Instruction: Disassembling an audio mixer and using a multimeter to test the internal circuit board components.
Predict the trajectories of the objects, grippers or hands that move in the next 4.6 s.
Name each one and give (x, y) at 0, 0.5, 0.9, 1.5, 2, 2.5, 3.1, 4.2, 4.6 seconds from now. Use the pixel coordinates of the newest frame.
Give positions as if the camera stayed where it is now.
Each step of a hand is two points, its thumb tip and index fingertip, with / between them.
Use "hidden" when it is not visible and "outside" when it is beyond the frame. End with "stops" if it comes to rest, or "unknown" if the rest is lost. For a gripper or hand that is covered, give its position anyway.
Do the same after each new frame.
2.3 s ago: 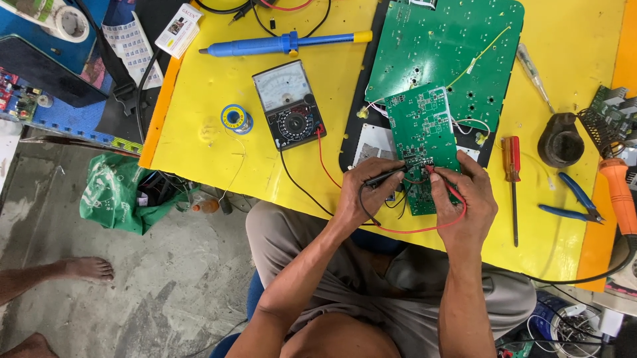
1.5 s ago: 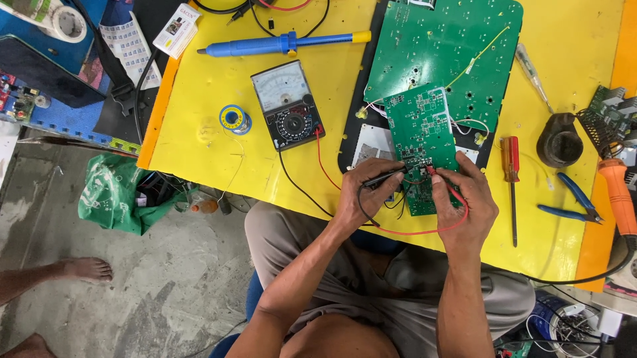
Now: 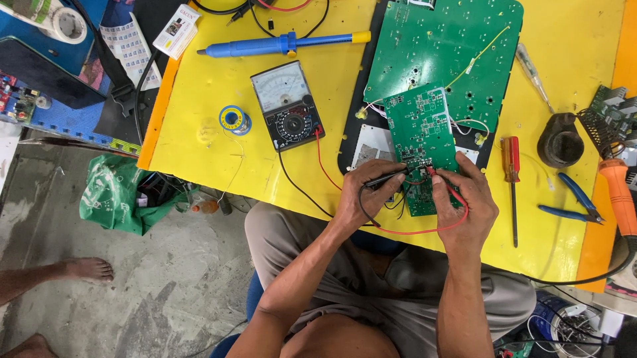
black multimeter probe: (383, 178) (382, 177) (383, 177) (381, 175) (379, 138) stops
red multimeter probe: (444, 182) (444, 182) (444, 182) (448, 183) (455, 158) (445, 159) stops
left hand: (400, 177)/(403, 164) (399, 177)/(402, 163) (400, 177)/(402, 163) (400, 172)/(401, 159) (399, 133)/(405, 122) (394, 143)/(401, 135) (392, 142)/(401, 134) (396, 138)/(404, 128) (396, 138)/(404, 127)
right hand: (436, 177)/(441, 171) (436, 178)/(439, 171) (436, 177)/(440, 172) (440, 176)/(444, 170) (443, 154)/(449, 143) (432, 152)/(433, 146) stops

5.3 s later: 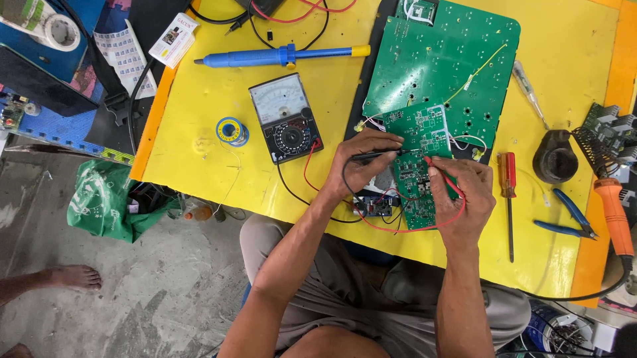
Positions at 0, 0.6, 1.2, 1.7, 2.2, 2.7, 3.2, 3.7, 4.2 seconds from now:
red multimeter probe: (444, 176) (436, 176) (435, 175) (435, 175) (441, 176) (440, 175) (439, 175) (444, 168) (437, 158)
left hand: (393, 154)/(400, 146) (387, 153)/(392, 150) (386, 152)/(392, 149) (386, 151)/(392, 148) (390, 154)/(398, 147) (390, 154)/(398, 148) (391, 156)/(398, 149) (388, 146)/(396, 136) (386, 142)/(394, 132)
right hand: (431, 166)/(431, 161) (424, 166)/(426, 163) (423, 166)/(425, 164) (424, 166)/(425, 162) (428, 167)/(430, 162) (428, 167)/(428, 162) (427, 167)/(428, 163) (431, 159)/(433, 153) (425, 148)/(427, 144)

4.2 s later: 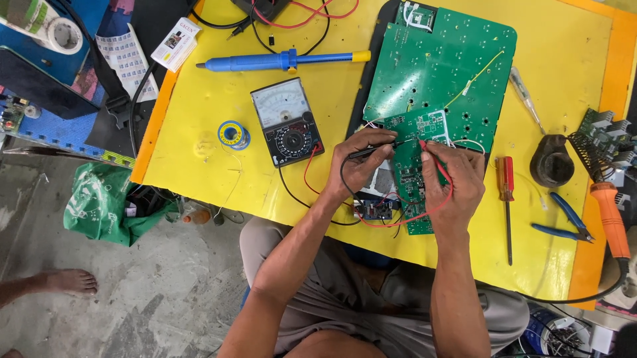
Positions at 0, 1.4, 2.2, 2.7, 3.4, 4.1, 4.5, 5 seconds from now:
black multimeter probe: (369, 150) (372, 150) (379, 146) (379, 147) (379, 147) (391, 140) (397, 127) (398, 128)
red multimeter probe: (437, 162) (440, 163) (444, 161) (443, 162) (444, 162) (457, 157) (461, 151) (461, 151)
left hand: (386, 146)/(394, 136) (390, 147)/(397, 135) (396, 144)/(403, 131) (397, 144)/(403, 131) (396, 143)/(403, 130) (407, 135)/(413, 121) (412, 123)/(421, 112) (413, 123)/(422, 113)
right hand: (425, 152)/(426, 147) (429, 154)/(429, 149) (430, 152)/(431, 147) (431, 151)/(431, 147) (430, 151)/(431, 146) (445, 146)/(448, 143) (450, 141)/(453, 137) (450, 142)/(453, 135)

